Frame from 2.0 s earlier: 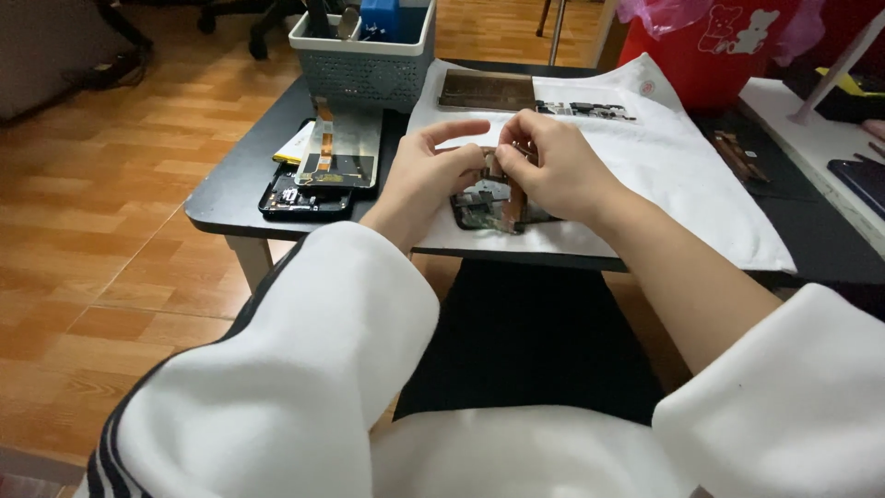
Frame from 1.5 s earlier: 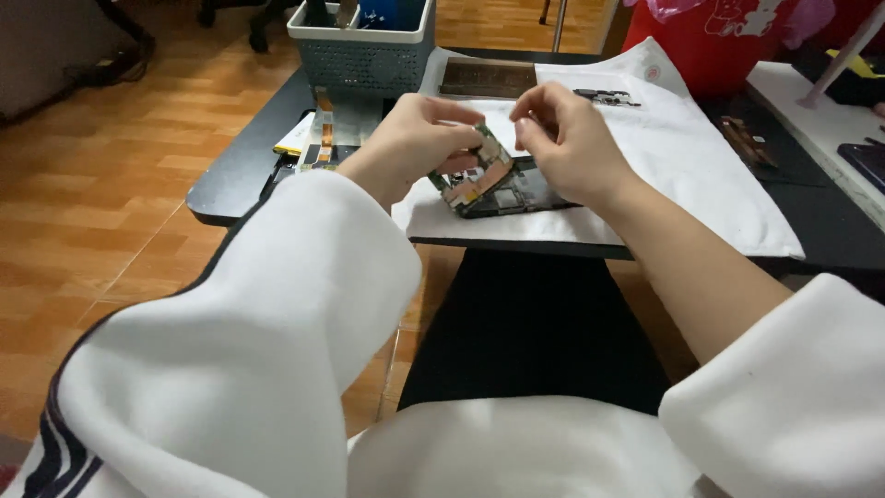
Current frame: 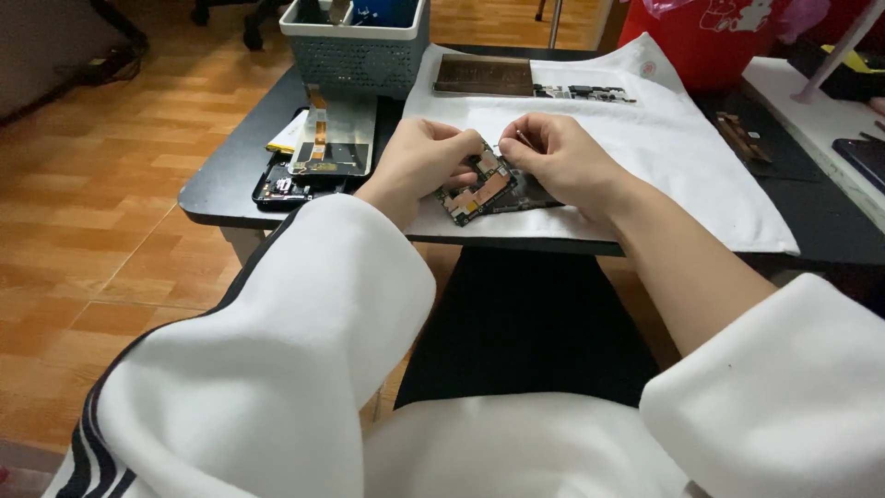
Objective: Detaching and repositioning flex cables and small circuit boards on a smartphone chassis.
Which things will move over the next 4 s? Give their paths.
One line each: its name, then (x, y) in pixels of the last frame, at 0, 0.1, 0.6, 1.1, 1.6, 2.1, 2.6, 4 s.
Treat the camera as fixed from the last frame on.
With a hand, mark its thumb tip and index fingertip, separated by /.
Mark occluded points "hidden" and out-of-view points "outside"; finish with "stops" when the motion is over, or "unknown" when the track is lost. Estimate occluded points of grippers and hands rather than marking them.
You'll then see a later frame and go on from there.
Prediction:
left hand: (487, 144)/(481, 143) (484, 147)/(478, 145) (487, 145)/(483, 145) (492, 144)/(486, 143) (493, 143)/(491, 145) (492, 145)/(491, 144) (495, 144)/(494, 140) (498, 142)/(499, 138)

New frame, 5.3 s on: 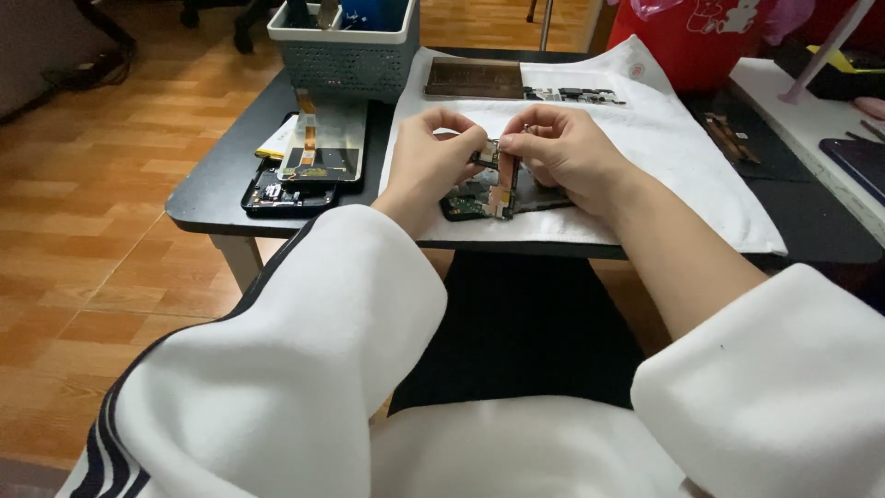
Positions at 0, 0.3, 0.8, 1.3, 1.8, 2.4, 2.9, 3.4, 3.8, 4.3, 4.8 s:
phone motherboard with copper strip: (499, 180) (501, 180) (501, 180) (501, 180) (498, 179) (475, 178) (470, 182) (468, 181) (471, 185) stops
small silver metal tool: (527, 130) (527, 131) (522, 134) (523, 131) (523, 133) (547, 148) (560, 143) (556, 144) (557, 145) hidden hidden
thin white antenna cable: hidden hidden hidden hidden hidden (481, 149) (490, 157) (488, 154) (494, 159) (508, 159) (482, 163)
left hand: (484, 142)/(481, 132) (486, 143)/(479, 129) (490, 145)/(479, 135) (492, 141)/(470, 131) (484, 143)/(459, 132) (461, 151)/(447, 141) (480, 200)/(445, 158) (481, 205)/(447, 156) (491, 216)/(452, 166) (477, 192)/(453, 167) (484, 200)/(459, 174)
right hand: (500, 143)/(502, 131) (498, 143)/(503, 132) (493, 147)/(497, 133) (492, 144)/(496, 131) (488, 144)/(491, 128) (490, 154)/(489, 146) (505, 140)/(503, 139) (506, 141)/(503, 141) (504, 137)/(503, 144) (552, 102)/(520, 140) (494, 173)/(474, 164)

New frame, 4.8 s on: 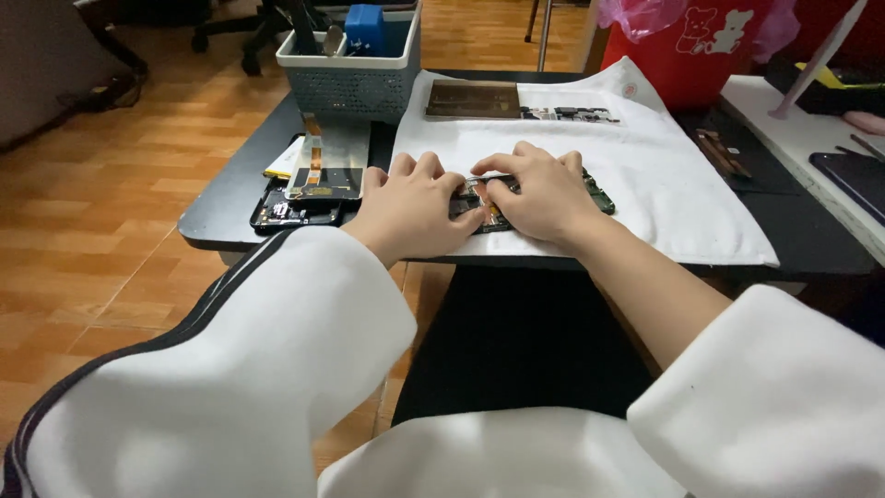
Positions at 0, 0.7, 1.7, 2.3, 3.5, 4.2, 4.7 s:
phone motherboard with copper strip: (474, 205) (475, 201) (474, 200) (469, 186) stops
open black smartphone chassis: (516, 206) (516, 200) (532, 199) (549, 196) (560, 202) (580, 197) (580, 197)
thin white antenna cable: (483, 177) (511, 172) (530, 167) (552, 168) (563, 173) stops
left hand: (485, 212)/(460, 188) (487, 212)/(471, 181) (488, 223)/(481, 178) (537, 212)/(521, 173) (584, 188)/(556, 173) (565, 182)/(567, 171) (550, 175)/(562, 167)
right hand: (494, 186)/(475, 178) (532, 175)/(510, 170) (587, 178)/(571, 164) (586, 180)/(577, 170) (584, 177)/(569, 170) (605, 175)/(575, 178) (611, 175)/(578, 166)

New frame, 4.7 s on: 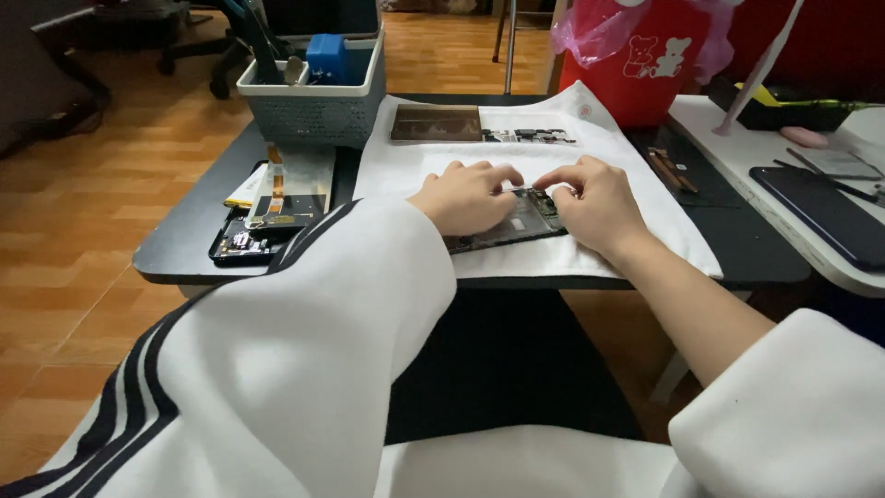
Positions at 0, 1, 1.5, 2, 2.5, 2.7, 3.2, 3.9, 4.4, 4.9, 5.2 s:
left hand: (507, 197)/(520, 187) (481, 194)/(493, 194) (498, 195)/(516, 194) (494, 194)/(506, 182) (507, 194)/(515, 182) (510, 196)/(517, 182) (522, 197)/(528, 184) (517, 192)/(524, 168) (498, 193)/(513, 156) (505, 195)/(512, 160) (512, 201)/(517, 161)
right hand: (566, 194)/(536, 187) (555, 197)/(529, 189) (550, 199)/(525, 189) (548, 202)/(527, 193) (546, 203)/(527, 193) (544, 203)/(526, 195) (542, 202)/(532, 200) (542, 200)/(530, 197) (538, 186)/(535, 180) (535, 183)/(533, 182) (536, 193)/(554, 189)

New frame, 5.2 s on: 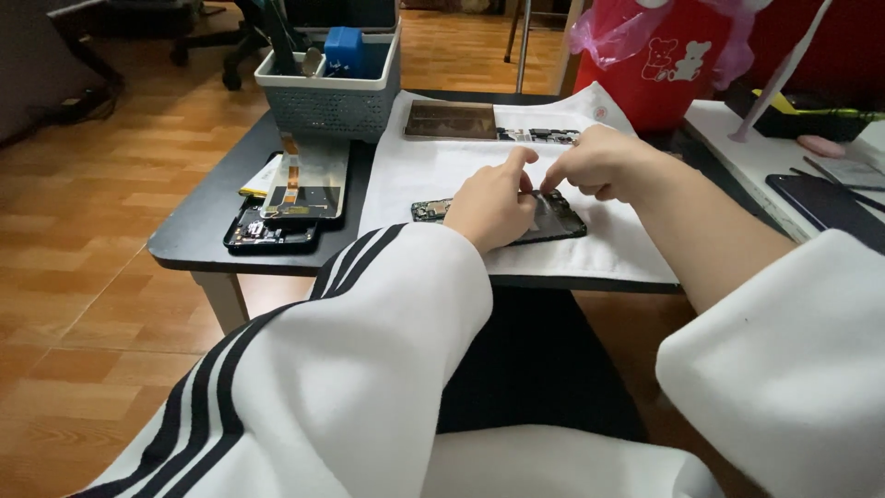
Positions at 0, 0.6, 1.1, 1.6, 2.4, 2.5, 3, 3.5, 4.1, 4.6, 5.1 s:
left hand: (524, 200)/(532, 160) (523, 201)/(528, 160) (523, 202)/(528, 161) (523, 201)/(531, 162) (523, 203)/(531, 163) (525, 202)/(532, 164) (524, 201)/(532, 162) (525, 202)/(536, 164) (529, 200)/(545, 166) (533, 207)/(533, 151) (541, 207)/(535, 157)
right hand: (550, 193)/(568, 189) (552, 143)/(532, 186) (546, 146)/(537, 192) (543, 151)/(535, 193) (545, 159)/(537, 188) (547, 172)/(538, 183) (552, 196)/(540, 189) (552, 194)/(543, 187) (560, 198)/(550, 192) (553, 200)/(546, 192) (552, 198)/(545, 192)

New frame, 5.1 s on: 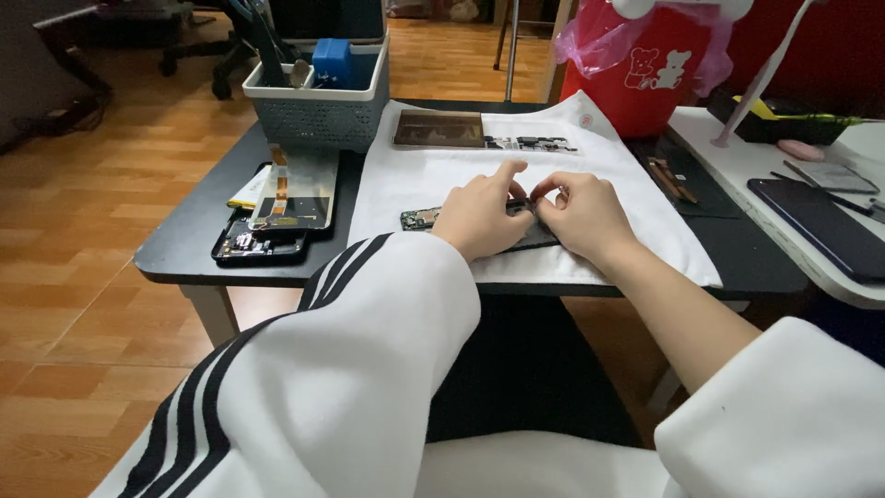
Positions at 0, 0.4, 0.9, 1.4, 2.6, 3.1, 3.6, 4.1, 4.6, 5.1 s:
left hand: (529, 214)/(522, 165) (523, 212)/(532, 177) (537, 225)/(533, 196) (565, 240)/(539, 185) (528, 208)/(524, 152) (518, 208)/(522, 155) (515, 207)/(525, 165) (510, 217)/(523, 167) (508, 217)/(523, 169) (518, 209)/(523, 174)
right hand: (540, 205)/(533, 200) (540, 206)/(536, 198) (569, 190)/(576, 195) (683, 184)/(708, 151) (525, 212)/(519, 183) (523, 207)/(523, 187) (521, 203)/(528, 199) (532, 201)/(530, 200) stops

